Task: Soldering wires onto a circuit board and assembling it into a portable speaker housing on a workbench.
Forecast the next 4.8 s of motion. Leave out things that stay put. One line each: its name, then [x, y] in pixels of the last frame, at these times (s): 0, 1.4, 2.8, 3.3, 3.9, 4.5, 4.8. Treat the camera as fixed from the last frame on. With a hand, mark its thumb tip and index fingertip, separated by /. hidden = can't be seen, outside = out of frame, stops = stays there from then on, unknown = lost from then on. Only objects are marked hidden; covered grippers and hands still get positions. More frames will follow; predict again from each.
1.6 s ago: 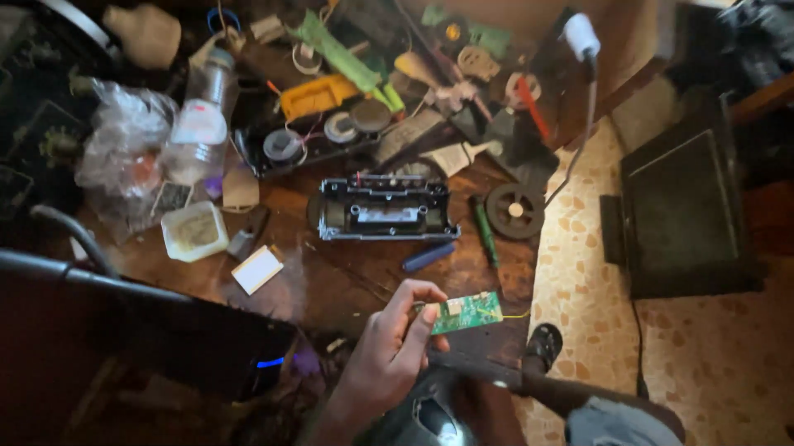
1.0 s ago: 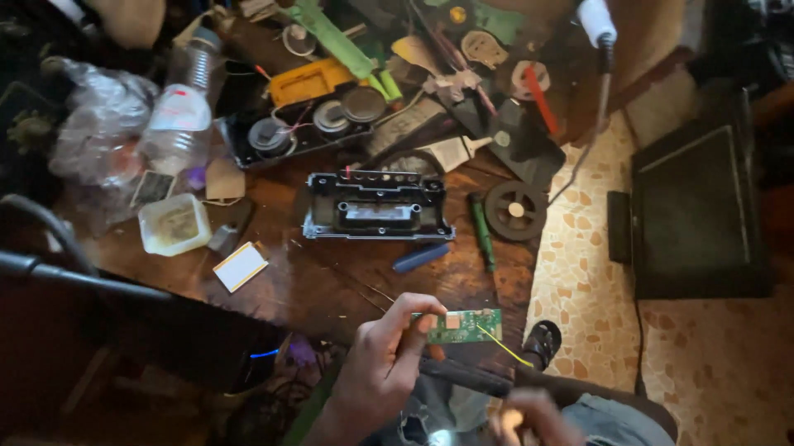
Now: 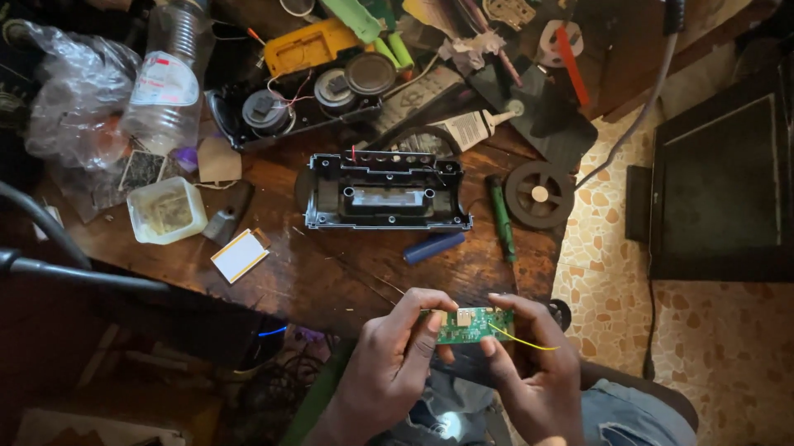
green circuit board with wires: [471, 325] [471, 323] [470, 322] [470, 321] [469, 314] [446, 316] [446, 317]
left hand: [441, 317]/[456, 313] [445, 318]/[458, 310] [448, 316]/[460, 307] [451, 317]/[460, 308] [448, 347]/[446, 298] [385, 313]/[387, 296] [385, 316]/[389, 304]
right hand: [487, 337]/[492, 302] [479, 332]/[490, 298] [471, 332]/[491, 294] [479, 330]/[492, 294] [492, 338]/[502, 296] [483, 327]/[487, 297] [484, 333]/[499, 299]

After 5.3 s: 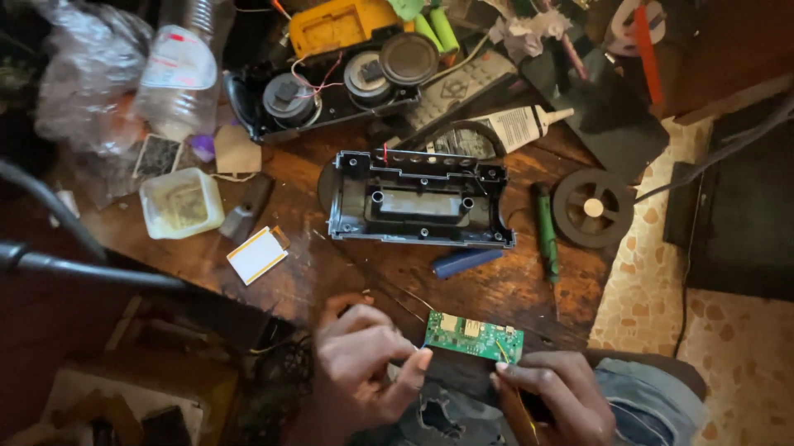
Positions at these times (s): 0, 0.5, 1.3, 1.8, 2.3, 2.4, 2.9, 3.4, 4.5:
green circuit board with wires: [474, 337] [465, 351] stops
empty black speaker housing half: [421, 201] [421, 201] [444, 229] [384, 135] stops
black housing half with round speakers: [328, 89] [328, 89] [328, 89] [328, 89] [355, 88] [348, 86] [193, 163] [140, 425] [326, 363]
left hand: [430, 348]/[418, 356] [405, 294]/[392, 270] [417, 255]/[408, 202] [338, 157]/[307, 64] [341, 146]/[301, 71] [340, 139]/[294, 68] [211, 261]/[83, 132] outside/[5, 407] [299, 423]/[278, 326]
right hand: [490, 382]/[498, 370] [523, 390]/[541, 342] [530, 382]/[523, 364] [527, 366]/[522, 350] [512, 393]/[523, 367] [515, 390]/[523, 367] [484, 393]/[491, 336] [431, 328]/[439, 276] [516, 342]/[516, 317]

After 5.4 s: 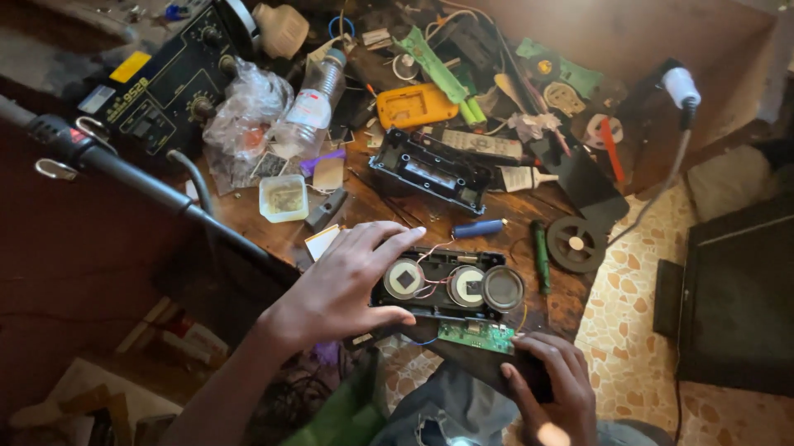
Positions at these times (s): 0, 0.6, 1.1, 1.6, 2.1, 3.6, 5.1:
black housing half with round speakers: [440, 285] [438, 269] [427, 256] [445, 258] stops
left hand: [416, 324]/[424, 233] [388, 267]/[393, 225] [363, 247]/[381, 229] [458, 260]/[446, 240] [461, 258]/[454, 260] [458, 325]/[466, 321] [449, 347]/[445, 353]
right hand: [507, 365]/[516, 341] [514, 323]/[512, 326] [473, 322]/[477, 318] [499, 327]/[496, 324] [513, 336]/[506, 329] [473, 341]/[473, 343] [452, 368]/[455, 363]

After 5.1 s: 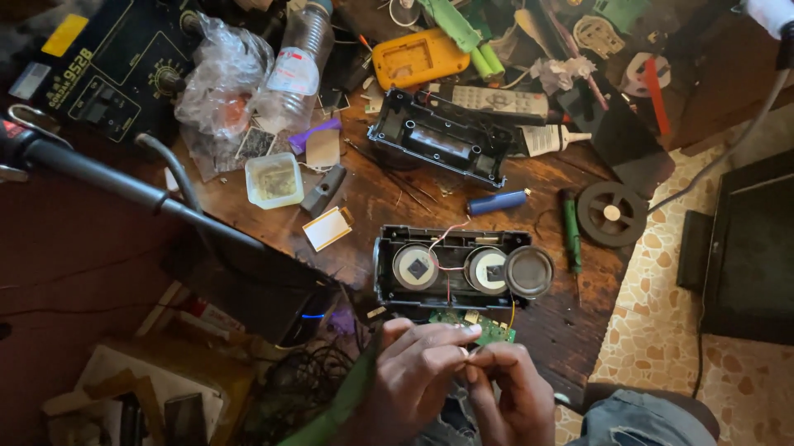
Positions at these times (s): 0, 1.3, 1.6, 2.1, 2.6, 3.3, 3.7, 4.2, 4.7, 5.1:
black housing half with round speakers: [453, 266] [453, 266] [453, 266] [448, 254] [443, 249] [446, 244] [444, 247] [456, 259] stops
left hand: [468, 358]/[464, 364] [458, 348]/[459, 345] [462, 354]/[475, 355] [451, 331]/[449, 345] [449, 321]/[449, 343] [450, 311]/[448, 330] [430, 307]/[439, 313] [454, 323]/[456, 328] [468, 333]/[469, 324] [465, 336]/[482, 324]
right hand: [471, 369]/[474, 362] [471, 358]/[474, 354] [516, 342]/[519, 337] [535, 259]/[536, 228] [519, 252]/[513, 235] [517, 249]/[517, 258] [507, 286]/[505, 277] [480, 334]/[480, 324] [479, 339]/[483, 331] [495, 333]/[492, 333]

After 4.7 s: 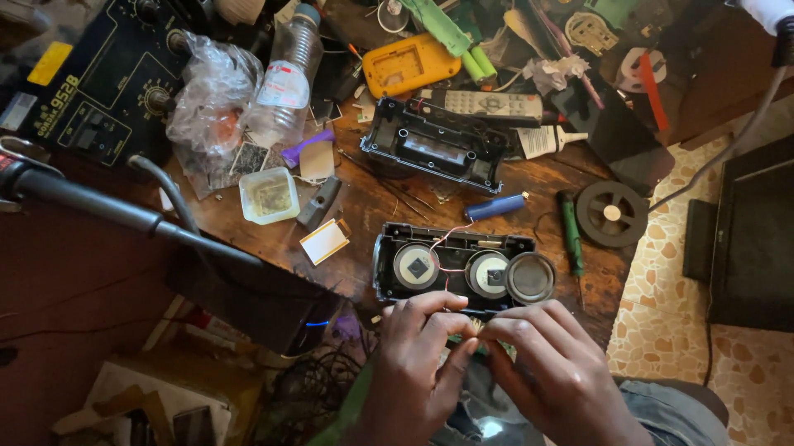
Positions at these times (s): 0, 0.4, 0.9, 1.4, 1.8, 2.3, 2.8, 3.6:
right hand: [484, 345]/[488, 337] [500, 338]/[496, 337] [612, 293]/[612, 306] [544, 349]/[539, 335] [483, 336]/[483, 330] [493, 332]/[479, 336] [476, 342]/[481, 348] [487, 334]/[487, 346]

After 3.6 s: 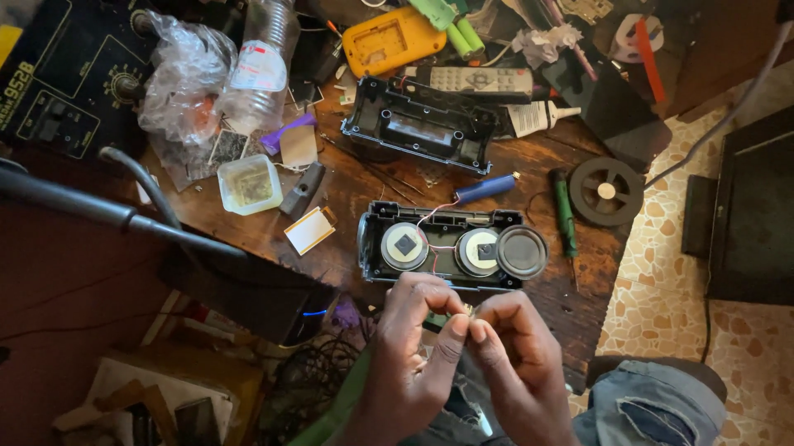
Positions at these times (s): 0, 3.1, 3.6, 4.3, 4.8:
soldering iron: hidden hidden hidden [686, 383] [637, 380]
left hand: [461, 315]/[459, 318] [387, 215]/[360, 206] [367, 211]/[365, 212] [566, 342]/[562, 342] [596, 320]/[569, 320]

